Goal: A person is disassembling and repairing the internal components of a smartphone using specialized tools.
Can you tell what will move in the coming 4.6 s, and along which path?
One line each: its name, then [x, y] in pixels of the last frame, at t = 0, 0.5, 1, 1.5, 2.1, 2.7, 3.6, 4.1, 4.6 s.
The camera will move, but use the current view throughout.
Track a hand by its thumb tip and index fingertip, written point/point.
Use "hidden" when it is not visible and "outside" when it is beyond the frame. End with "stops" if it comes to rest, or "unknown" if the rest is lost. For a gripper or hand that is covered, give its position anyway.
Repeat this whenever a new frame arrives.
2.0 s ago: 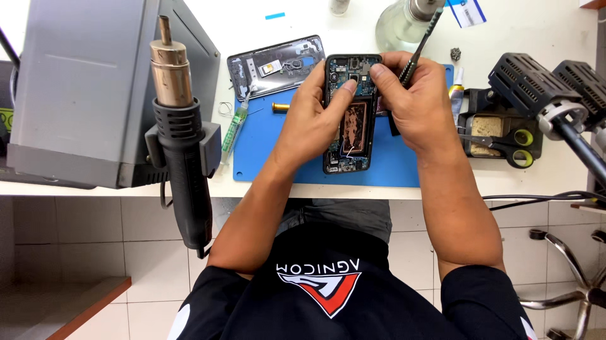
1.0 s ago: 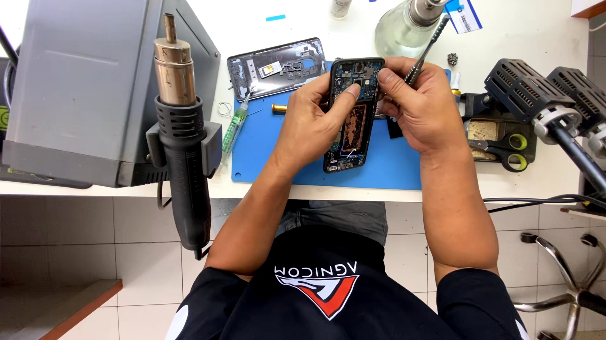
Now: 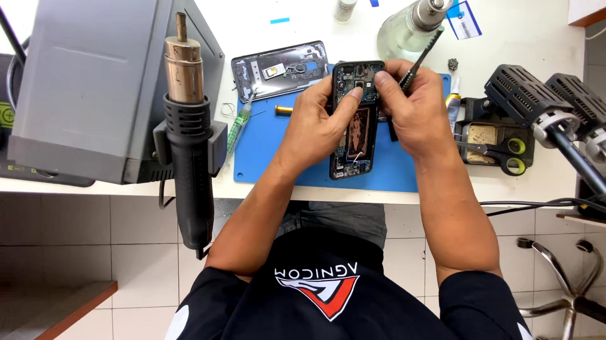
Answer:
opened smartphone with exposed circuit board: [355, 120] [353, 120] [351, 119] [347, 105] [350, 104] [365, 94] [400, 75] stops
slim metal pry tool: [416, 68] [389, 124] [366, 122] [414, 117] [398, 100] [410, 84] [447, 77] [443, 83] [443, 77]
left hand: [358, 88]/[357, 101] [356, 87]/[364, 91] [350, 93]/[339, 107] [346, 75]/[353, 88] [347, 73]/[355, 72] [345, 67]/[357, 66] [358, 85]/[359, 95] [360, 86]/[357, 97] [357, 84]/[354, 98]
right hand: [378, 72]/[371, 78] [368, 94]/[371, 69] [343, 122]/[347, 73] [372, 97]/[383, 57] [346, 106]/[349, 99] [339, 108]/[346, 90] [370, 79]/[379, 68] [370, 78]/[378, 71] [373, 79]/[379, 75]

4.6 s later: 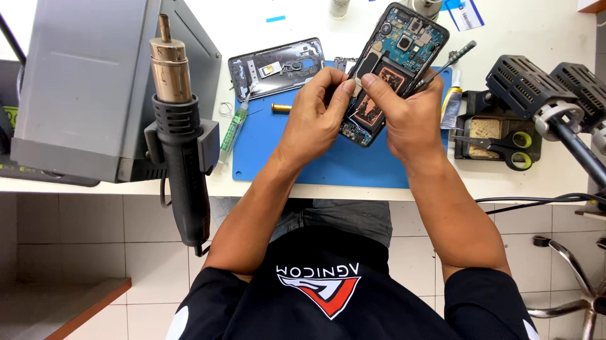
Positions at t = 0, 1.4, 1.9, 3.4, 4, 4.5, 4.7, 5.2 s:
opened smartphone with exposed circuit board: [390, 75] [391, 75] [390, 75] [348, 66] [330, 86] [333, 95] stops
slim metal pry tool: [437, 72] [436, 74] [435, 81] [448, 59] [420, 87] [396, 97] [387, 105] [367, 111]
left hand: [349, 82]/[347, 96] [351, 81]/[354, 92] [348, 81]/[349, 93] [298, 60]/[320, 61] [330, 68]/[328, 49] [345, 83]/[342, 95] [342, 82]/[334, 101] [331, 82]/[338, 102]
right hand: [366, 76]/[371, 72] [367, 72]/[372, 67] [365, 75]/[372, 74] [392, 52]/[396, 72] [377, 65]/[380, 54] [359, 84]/[353, 74] [355, 83]/[349, 75] [349, 84]/[340, 75]

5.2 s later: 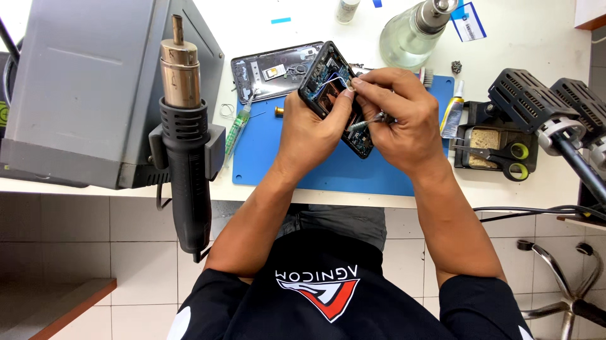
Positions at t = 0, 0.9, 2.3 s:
opened smartphone with exposed circuit board: [338, 100] [340, 100] [354, 108]
slim metal pry tool: [376, 119] [377, 132] [418, 86]
left hand: [341, 89]/[346, 108] [342, 86]/[351, 100] [358, 100]/[362, 104]
right hand: [359, 91]/[351, 82] [351, 100]/[353, 84] [372, 83]/[368, 83]

